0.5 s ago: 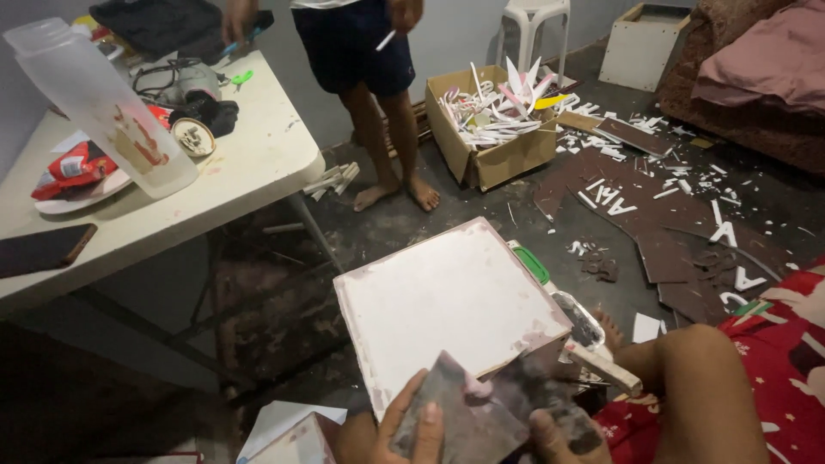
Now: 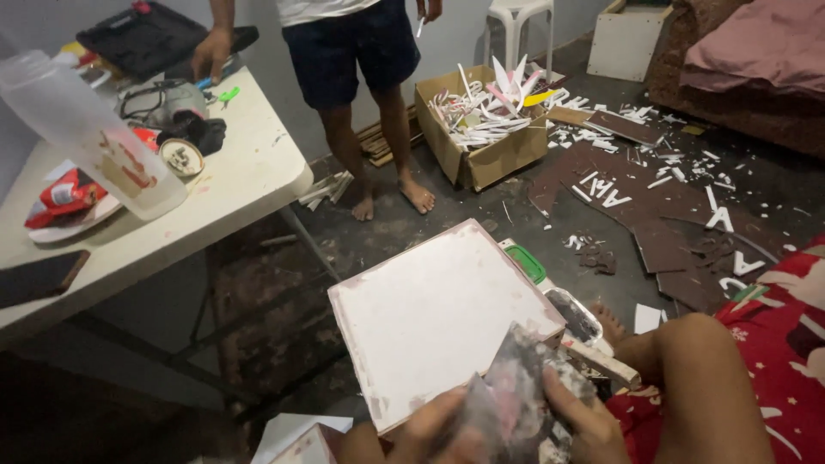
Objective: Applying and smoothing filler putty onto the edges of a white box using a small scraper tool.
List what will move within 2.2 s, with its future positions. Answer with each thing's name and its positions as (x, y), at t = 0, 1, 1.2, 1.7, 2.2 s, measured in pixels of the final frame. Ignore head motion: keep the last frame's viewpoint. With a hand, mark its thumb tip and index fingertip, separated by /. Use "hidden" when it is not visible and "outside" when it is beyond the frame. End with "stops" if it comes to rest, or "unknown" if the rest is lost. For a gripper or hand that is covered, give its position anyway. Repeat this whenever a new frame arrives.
small metal scraper: (474, 412) (489, 406) (493, 409) (475, 394) (455, 393)
putty-stained mixing plate: (535, 391) (551, 405) (548, 391) (531, 403) (556, 389)
left hand: (480, 445)/(440, 408) (524, 442)/(519, 397) (515, 458)/(517, 404) (472, 447)/(483, 396) (426, 434)/(463, 387)
right hand: (586, 368)/(598, 350) (602, 371)/(620, 361) (603, 397)/(621, 386) (615, 401)/(625, 393) (615, 406)/(606, 411)

